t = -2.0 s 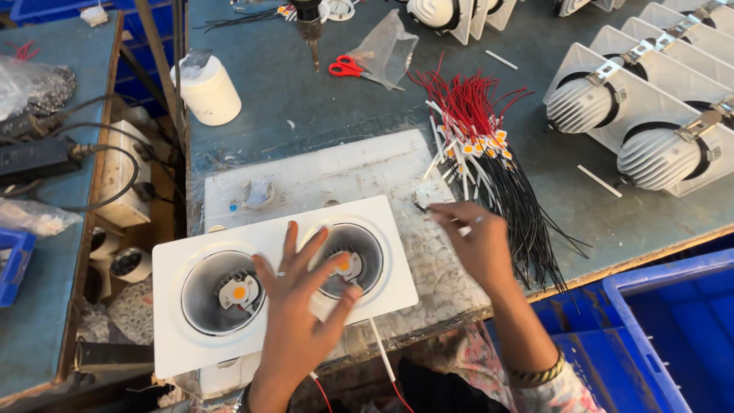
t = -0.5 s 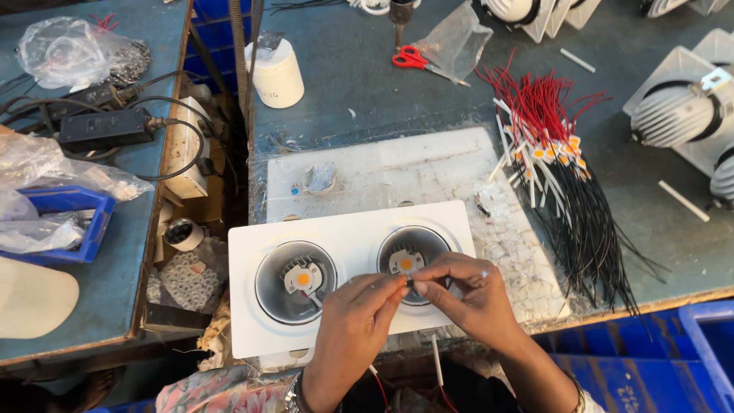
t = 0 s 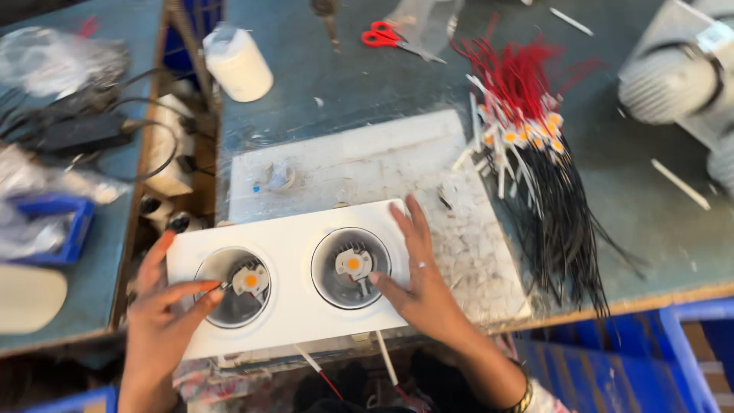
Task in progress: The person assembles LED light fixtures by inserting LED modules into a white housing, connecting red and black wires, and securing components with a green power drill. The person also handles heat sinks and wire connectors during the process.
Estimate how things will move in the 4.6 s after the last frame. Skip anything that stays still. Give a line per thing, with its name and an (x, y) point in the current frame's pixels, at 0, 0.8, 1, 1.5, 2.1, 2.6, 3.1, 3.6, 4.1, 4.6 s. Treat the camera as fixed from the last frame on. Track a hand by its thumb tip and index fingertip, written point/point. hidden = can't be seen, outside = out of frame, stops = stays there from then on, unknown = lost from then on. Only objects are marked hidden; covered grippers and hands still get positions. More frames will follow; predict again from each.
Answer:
white twin-socket LED fixture housing: (292, 279) (346, 266) (325, 270) (294, 278) stops
green electric screwdriver: (325, 10) (325, 10) (325, 10) outside (340, 188) (229, 262) (203, 261) (169, 291) (203, 250) (196, 261)
small screw with dark clip: (225, 286) (267, 269) hidden hidden hidden hidden hidden hidden hidden hidden
left hand: (217, 293)/(210, 276) (261, 279)/(259, 269) (260, 290)/(256, 291) (247, 293)/(242, 297) (261, 284)/(257, 296) (263, 284)/(262, 288) (267, 282)/(269, 286) (269, 280)/(270, 285) (263, 296)/(254, 292) (242, 334)/(237, 339)
right hand: (377, 275)/(396, 209) (429, 243)/(440, 176) (424, 242)/(451, 165) (359, 38)/outside (379, 141)/(355, 89) (318, 260)/(246, 184) (281, 260)/(235, 212) (248, 308)/(211, 239) (284, 226)/(212, 183) (283, 256)/(226, 219)

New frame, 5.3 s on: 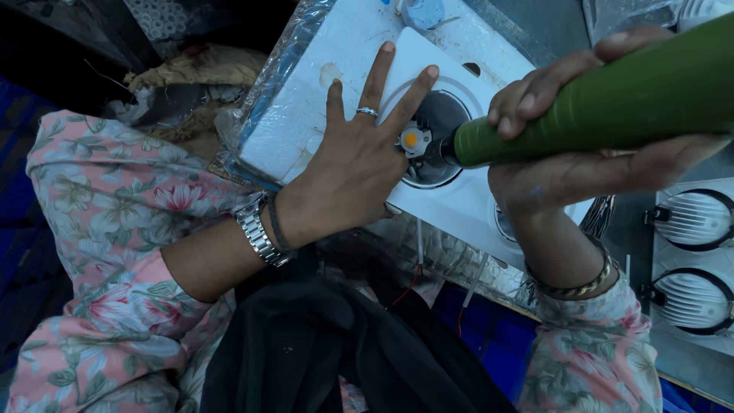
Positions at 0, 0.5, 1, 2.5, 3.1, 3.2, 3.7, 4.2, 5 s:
green electric screwdriver: (602, 106) (592, 105) (592, 151) (680, 146) (644, 173) (642, 175) (666, 116) (675, 111) (680, 158)
left hand: (374, 176)/(372, 175) (373, 177)/(370, 176) (378, 178)/(377, 172) (388, 176)/(386, 176) (398, 171)/(394, 170) (397, 171)/(392, 170) (392, 182)/(389, 173) (397, 180)/(391, 177) (399, 169)/(393, 168)
right hand: (700, 164)/(590, 60) (639, 163)/(533, 64) (610, 207)/(514, 99) outside/(655, 102) (699, 243)/(620, 115) (699, 242)/(619, 114) (683, 161)/(591, 80) (713, 177)/(602, 79) (719, 230)/(605, 111)

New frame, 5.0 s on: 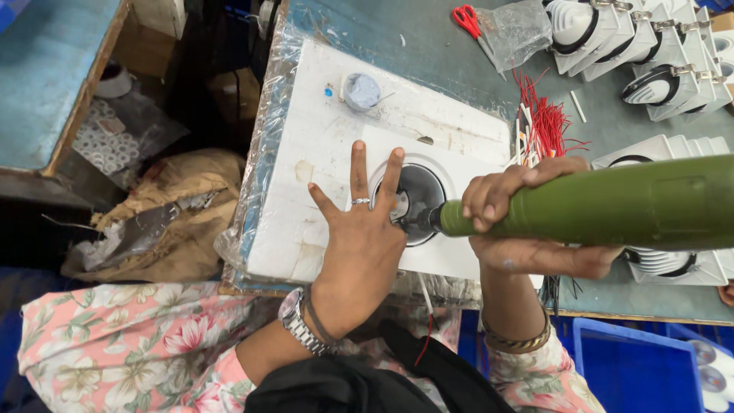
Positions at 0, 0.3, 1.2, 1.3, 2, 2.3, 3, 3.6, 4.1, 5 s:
white twin-socket LED fixture housing: (459, 215) (459, 215) (459, 226) (459, 226) (417, 225) (427, 234) (441, 234) stops
green electric screwdriver: (591, 206) (582, 169) hidden hidden hidden outside stops
small screw with dark clip: hidden hidden hidden hidden (533, 217) (533, 217) (516, 210) (520, 254) (515, 262) (520, 281)
left hand: (380, 249)/(375, 250) (384, 259)/(381, 253) (389, 260)/(399, 246) (390, 259)/(407, 240) (477, 318)/(491, 231) (510, 278)/(519, 226) (513, 281)/(521, 228) (513, 257)/(510, 241) (512, 268)/(509, 260) (510, 280)/(506, 276)
right hand: (630, 268)/(529, 188) (597, 207)/(523, 153) (540, 230)/(542, 203) (527, 228)/(526, 206) (495, 239)/(483, 222) (488, 251)/(479, 233) (505, 218)/(506, 215) (493, 261)/(487, 252) (488, 265)/(483, 254) (498, 282)/(487, 276)

